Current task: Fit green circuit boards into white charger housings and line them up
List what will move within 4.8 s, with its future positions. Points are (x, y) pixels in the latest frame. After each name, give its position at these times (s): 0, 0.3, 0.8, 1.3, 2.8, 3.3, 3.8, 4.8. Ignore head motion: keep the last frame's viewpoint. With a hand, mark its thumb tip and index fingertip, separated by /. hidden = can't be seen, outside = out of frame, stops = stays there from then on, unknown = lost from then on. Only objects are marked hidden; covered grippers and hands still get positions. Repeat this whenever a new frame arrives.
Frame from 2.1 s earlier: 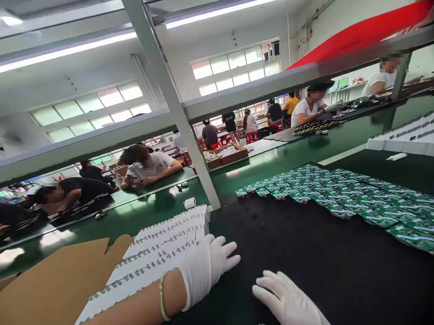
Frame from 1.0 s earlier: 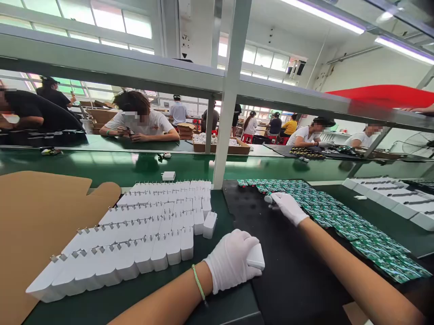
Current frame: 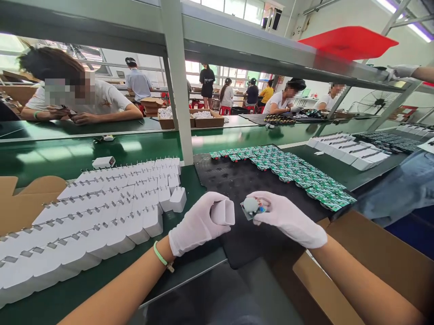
white charger housing: (223, 213) (225, 215) (222, 216) (230, 221) (168, 139) (174, 147) (27, 180) (27, 180)
green circuit board: (252, 208) (247, 215) (241, 221) (244, 229) hidden hidden hidden hidden
white charger housing: (178, 200) (178, 200) (178, 200) (178, 200) (178, 200) (178, 200) (190, 208) (217, 227)
left hand: (224, 225)/(226, 202) (230, 230)/(232, 206) (233, 228)/(232, 207) (238, 235)/(239, 209) (175, 145)/(171, 139) (178, 146)/(175, 142) (177, 210)/(191, 198) (224, 238)/(221, 213)
right hand: (256, 219)/(246, 202) (250, 229)/(242, 205) (245, 229)/(235, 212) (243, 235)/(241, 202) unknown

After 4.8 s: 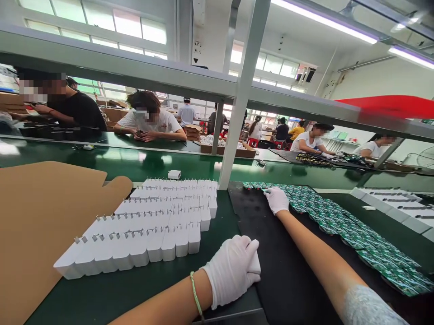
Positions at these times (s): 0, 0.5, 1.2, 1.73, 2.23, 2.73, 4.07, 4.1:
white charger housing: (254, 262) (254, 263) (247, 247) (248, 240) (252, 252) (251, 259) (243, 265) (243, 266)
green circuit board: (266, 190) (263, 191) (265, 232) (272, 240) (279, 256) (272, 261) (269, 265) (270, 265)
left hand: (260, 279)/(257, 247) (260, 278)/(257, 246) (252, 260)/(250, 234) (255, 259)/(256, 232) (258, 267)/(260, 241) (264, 272)/(264, 247) (270, 274)/(274, 249) (270, 274)/(274, 250)
right hand: (265, 192)/(267, 190) (262, 191)/(264, 188) (269, 224)/(262, 224) (278, 249)/(270, 231) (286, 259)/(277, 243) (282, 267)/(269, 249) unknown

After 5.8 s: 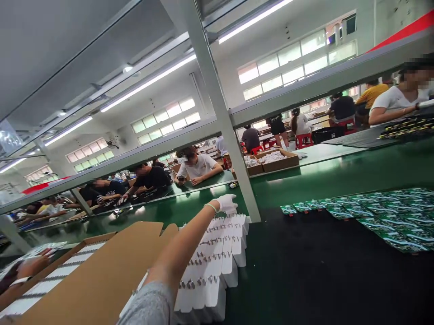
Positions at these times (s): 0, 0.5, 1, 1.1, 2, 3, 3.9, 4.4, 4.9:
white charger housing: (216, 300) hidden hidden hidden outside outside outside outside outside
green circuit board: hidden hidden hidden hidden hidden (290, 211) (281, 214) (286, 208) (288, 210)

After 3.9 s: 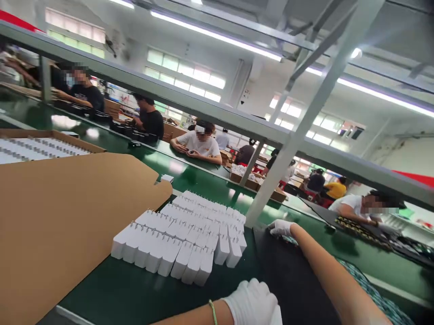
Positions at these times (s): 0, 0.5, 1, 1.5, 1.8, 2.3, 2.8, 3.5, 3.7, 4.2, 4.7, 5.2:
white charger housing: (276, 316) (278, 322) (277, 320) (275, 316) (264, 298) hidden hidden hidden hidden hidden hidden (243, 293)
green circuit board: (271, 227) (271, 225) (271, 227) (277, 239) (286, 305) (289, 306) (288, 303) (290, 308) (290, 308) (289, 305) (293, 309) (281, 304)
left hand: outside/(267, 307) outside/(268, 307) outside/(268, 306) outside/(266, 301) (269, 311)/(262, 282) outside/(284, 316) outside/(278, 324) outside/(280, 324) outside/(279, 324) (277, 316)/(282, 315) (279, 319)/(293, 309) (266, 307)/(265, 269)
right hand: (263, 227)/(263, 224) (266, 231)/(267, 229) (268, 231)/(270, 230) (272, 242)/(270, 232) (288, 323)/(285, 279) (286, 294)/(280, 289) (297, 305)/(286, 304) (289, 318)/(286, 299) outside/(289, 305) (286, 314)/(289, 312) (298, 324)/(291, 307) (291, 320)/(275, 295)

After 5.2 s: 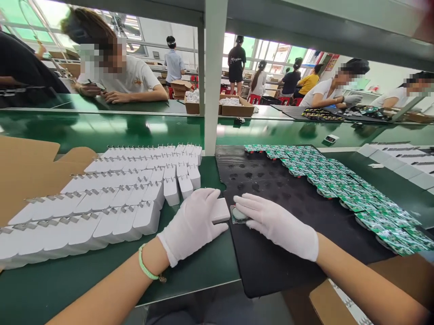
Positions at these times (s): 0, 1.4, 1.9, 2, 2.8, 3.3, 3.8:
white charger housing: (220, 210) (231, 211) (237, 214) (239, 216) (235, 218) (232, 222) (234, 229)
green circuit board: (239, 214) (250, 212) (255, 212) (257, 209) (256, 216) (255, 223) (259, 229)
left hand: (225, 223)/(221, 194) (227, 223)/(229, 208) (236, 232)/(235, 208) (239, 234)/(237, 210) (240, 233)/(238, 209) (246, 226)/(243, 211) (247, 233)/(247, 215)
right hand: (248, 221)/(232, 210) (255, 220)/(244, 198) (251, 222)/(247, 198) (251, 221)/(245, 194) (252, 224)/(253, 203) (248, 241)/(247, 210) (248, 246)/(250, 216)

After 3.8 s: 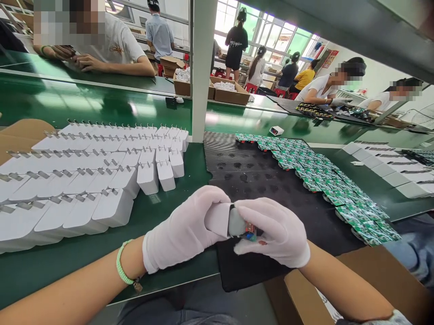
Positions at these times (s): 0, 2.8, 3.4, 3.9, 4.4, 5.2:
white charger housing: (218, 219) (118, 119) stops
white charger housing: (165, 174) hidden hidden hidden hidden (187, 201)
green circuit board: hidden hidden hidden hidden (287, 160) (250, 192)
left hand: (228, 227)/(230, 208) (168, 178)/(184, 174) (179, 191)/(186, 184) (182, 194)/(188, 194) (182, 196)/(186, 196) (186, 211)/(190, 185)
right hand: (229, 241)/(232, 210) (233, 184)/(224, 171) (274, 163)/(278, 157) (274, 165)/(280, 163) (280, 160)/(284, 157) (249, 179)/(240, 180)

